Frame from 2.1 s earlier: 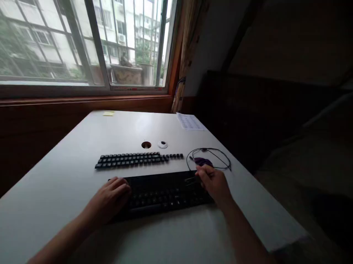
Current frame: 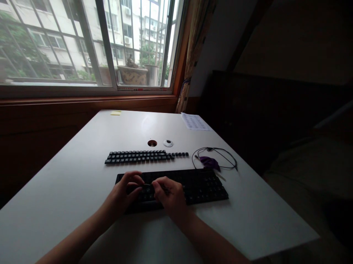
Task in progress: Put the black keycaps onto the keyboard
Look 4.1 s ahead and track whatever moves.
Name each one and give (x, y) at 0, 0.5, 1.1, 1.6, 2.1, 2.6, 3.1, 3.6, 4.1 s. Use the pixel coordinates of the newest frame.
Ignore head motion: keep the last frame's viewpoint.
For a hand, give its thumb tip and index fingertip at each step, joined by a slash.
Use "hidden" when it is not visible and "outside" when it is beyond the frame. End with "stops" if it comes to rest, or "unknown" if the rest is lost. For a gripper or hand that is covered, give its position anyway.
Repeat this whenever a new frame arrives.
wire keycap puller: (150, 186) (150, 184) (150, 185) (150, 186) (151, 186) (151, 189) (151, 189) (154, 188) (157, 189)
left hand: (140, 187)/(141, 175) (140, 188)/(138, 176) (140, 187)/(142, 185) (140, 188)/(142, 187) (140, 192)/(145, 187) (140, 193)/(145, 191) (141, 194)/(146, 190) (138, 196)/(146, 196) (137, 193)/(140, 195)
right hand: (154, 184)/(153, 189) (156, 182)/(154, 187) (157, 183)/(155, 188) (157, 183)/(156, 188) (157, 183)/(156, 188) (154, 189)/(154, 193) (156, 185)/(156, 191) (158, 179)/(158, 185) (160, 178)/(159, 185)

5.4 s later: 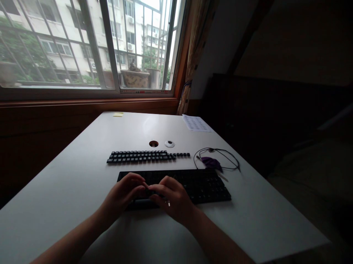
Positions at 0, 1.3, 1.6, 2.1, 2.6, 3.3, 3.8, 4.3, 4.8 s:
black keycap: (147, 187) (180, 162) (181, 162) (181, 161) (183, 159) (183, 158) (183, 159) (180, 159) (178, 159)
left hand: (143, 188)/(143, 182) (103, 158)/(99, 155) (104, 159)/(101, 156) (106, 159)/(102, 156) stops
right hand: (154, 197)/(149, 188) (183, 163)/(180, 161) (183, 162)/(181, 161) (184, 164)/(180, 162) (187, 160)/(183, 157) (187, 162)/(182, 159) (186, 162)/(182, 158) (182, 163)/(179, 158) (181, 163)/(177, 157)

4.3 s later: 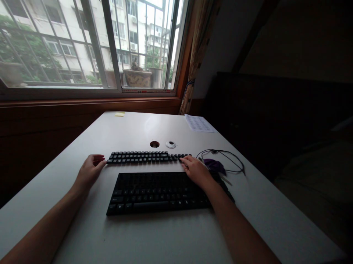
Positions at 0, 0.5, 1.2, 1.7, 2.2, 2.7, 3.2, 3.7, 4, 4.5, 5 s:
wire keycap puller: hidden hidden hidden hidden hidden hidden hidden (208, 161) (213, 166) (215, 174) (216, 174)
left hand: (106, 160)/(103, 157) (107, 160)/(103, 158) (106, 160)/(102, 157) (107, 160)/(102, 157) (108, 160)/(103, 156) (108, 160)/(103, 157) (107, 160)/(102, 157) (111, 162)/(112, 161) (134, 187)/(140, 186) (139, 196)/(147, 189) (138, 201)/(147, 189)
right hand: (183, 164)/(180, 159) (182, 165)/(178, 158) (182, 164)/(177, 159) (179, 163)/(178, 156) (176, 166)/(175, 159) (180, 163)/(179, 157) (180, 164)/(178, 158) (209, 147)/(202, 153) (212, 151)/(211, 162) (212, 167)/(213, 176) (214, 167)/(217, 177)

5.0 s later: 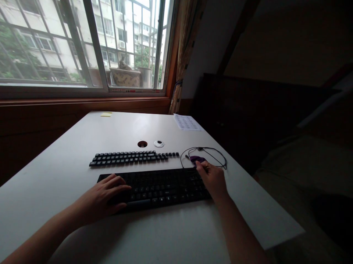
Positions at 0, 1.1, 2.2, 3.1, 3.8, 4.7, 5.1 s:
wire keycap puller: (200, 169) (201, 169) (201, 172) (154, 183) (151, 189) stops
black keycap: hidden hidden (192, 178) (145, 192) (142, 198) (134, 194) (134, 196)
left hand: (124, 202)/(132, 189) (124, 202)/(132, 189) (124, 201)/(133, 189) (133, 202)/(144, 191) (131, 206)/(138, 201) (129, 200)/(134, 194) (129, 203)/(132, 195)
right hand: (197, 163)/(200, 173) (201, 160)/(199, 169) (203, 160)/(201, 168) (156, 165)/(156, 176) (152, 172)/(151, 184) (138, 193)/(137, 193) (135, 200)/(135, 195)

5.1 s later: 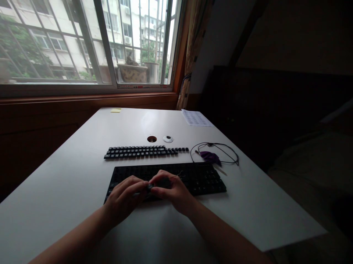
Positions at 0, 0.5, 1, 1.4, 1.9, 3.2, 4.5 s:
wire keycap puller: (163, 183) (159, 184) (159, 191) stops
black keycap: (149, 186) (167, 171) (185, 151) (181, 158) (182, 156) (182, 154) (180, 154)
left hand: (144, 192)/(148, 185) (141, 189)/(143, 190) stops
right hand: (152, 190)/(151, 185) (169, 173)/(169, 170) (187, 152)/(187, 149) (183, 158)/(181, 157) (185, 156)/(182, 154) (183, 156)/(180, 152) (180, 155)/(176, 150)

